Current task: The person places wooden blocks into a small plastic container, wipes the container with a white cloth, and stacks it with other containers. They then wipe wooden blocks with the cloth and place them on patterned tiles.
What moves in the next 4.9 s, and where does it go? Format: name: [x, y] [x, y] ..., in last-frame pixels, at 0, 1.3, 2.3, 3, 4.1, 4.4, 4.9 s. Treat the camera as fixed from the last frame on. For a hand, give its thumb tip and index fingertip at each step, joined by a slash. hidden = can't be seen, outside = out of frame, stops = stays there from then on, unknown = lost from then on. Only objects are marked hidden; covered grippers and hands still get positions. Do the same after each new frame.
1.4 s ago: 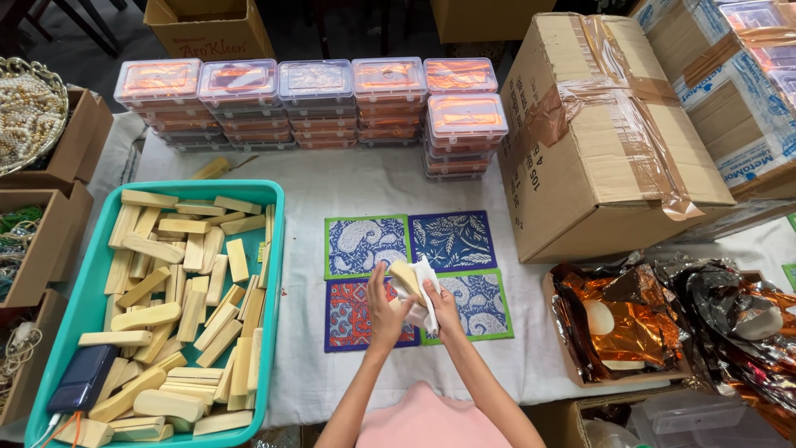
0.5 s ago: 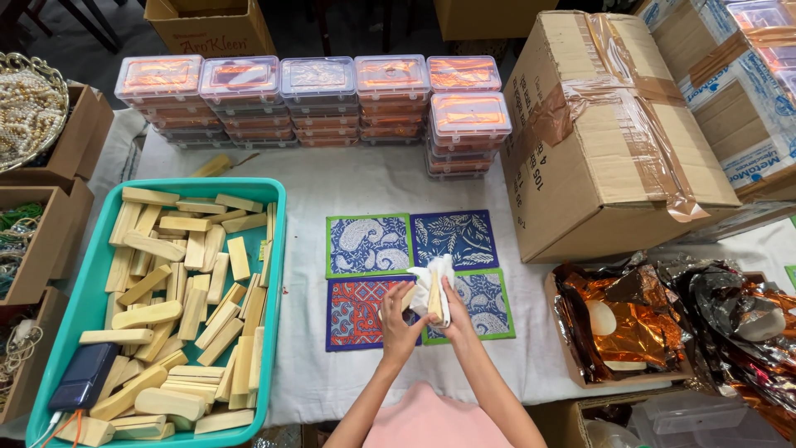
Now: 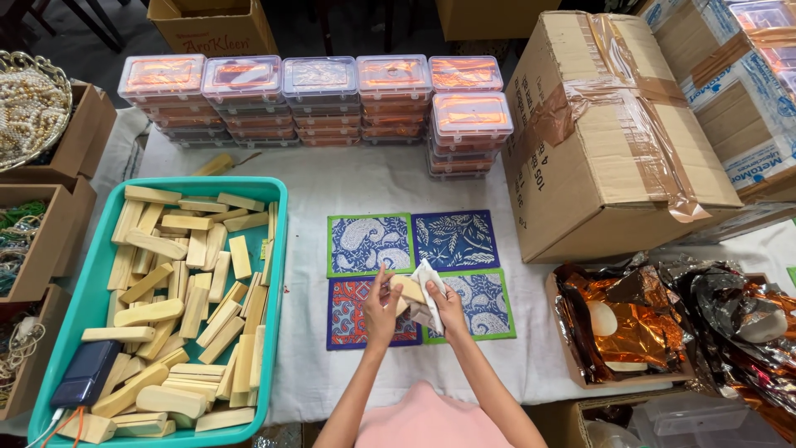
white cloth: [429, 289] [421, 295] [445, 287] [422, 302] [427, 287] [428, 285] [463, 273]
pale wooden block: [409, 289] [416, 279] [446, 309] [416, 282] [429, 285] [430, 265] [428, 277]
pale wooden block: [403, 300] [403, 300] [403, 300] [403, 300] [403, 300] [405, 302] [386, 286]
left hand: [403, 289]/[387, 266] [425, 310]/[395, 273] [444, 331]/[433, 290] [427, 310]/[390, 268] [436, 314]/[404, 279] [419, 309]/[400, 286] [388, 299]/[380, 286]
right hand: [430, 282]/[421, 281] [430, 280]/[412, 276] [462, 281]/[443, 278] [429, 284]/[414, 282] [442, 282]/[423, 275] [434, 283]/[435, 272] [477, 274]/[467, 269]

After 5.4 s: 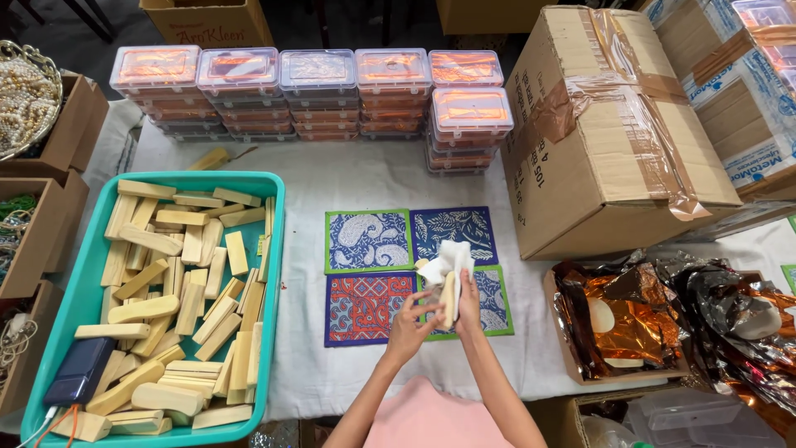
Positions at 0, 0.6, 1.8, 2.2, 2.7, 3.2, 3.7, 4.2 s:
white cloth: [448, 265] [420, 284] [434, 279] [452, 279] [430, 278] [433, 282] [398, 280] [308, 294]
pale wooden block: [424, 268] hidden hidden [444, 299] [439, 283] [422, 284] [422, 288] [423, 291]
pale wooden block: [449, 300] [416, 274] [411, 304] stops
left hand: [444, 318]/[441, 302] [424, 305]/[402, 274] [403, 285]/[400, 269] [426, 301]/[427, 291] [442, 314]/[407, 279] [410, 296]/[389, 279] [413, 293]/[411, 288] [299, 300]/[295, 298]
right hand: [467, 271]/[455, 266] [428, 280]/[417, 275] [435, 286]/[435, 275] [463, 276]/[454, 275] [454, 275]/[434, 267] [436, 288]/[437, 286] [421, 294]/[417, 274] [431, 284]/[434, 267]

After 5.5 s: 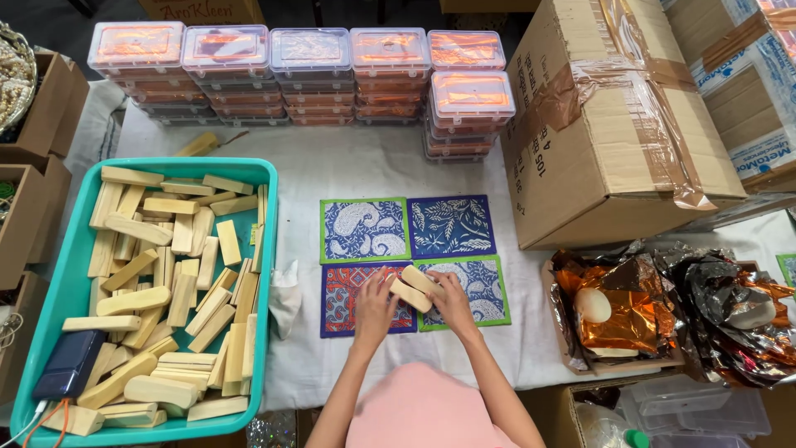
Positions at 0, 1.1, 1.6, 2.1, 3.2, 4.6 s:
pale wooden block: [422, 283] [451, 271] [426, 270] [423, 278] [424, 278] [422, 269]
pale wooden block: [410, 295] [411, 302] [416, 292] [420, 292] [424, 288] [422, 279]
right hand: [428, 294]/[428, 272] [458, 273]/[473, 257] [420, 277]/[422, 256] [440, 274]/[443, 257] [440, 298]/[437, 267] [439, 288]/[438, 260]

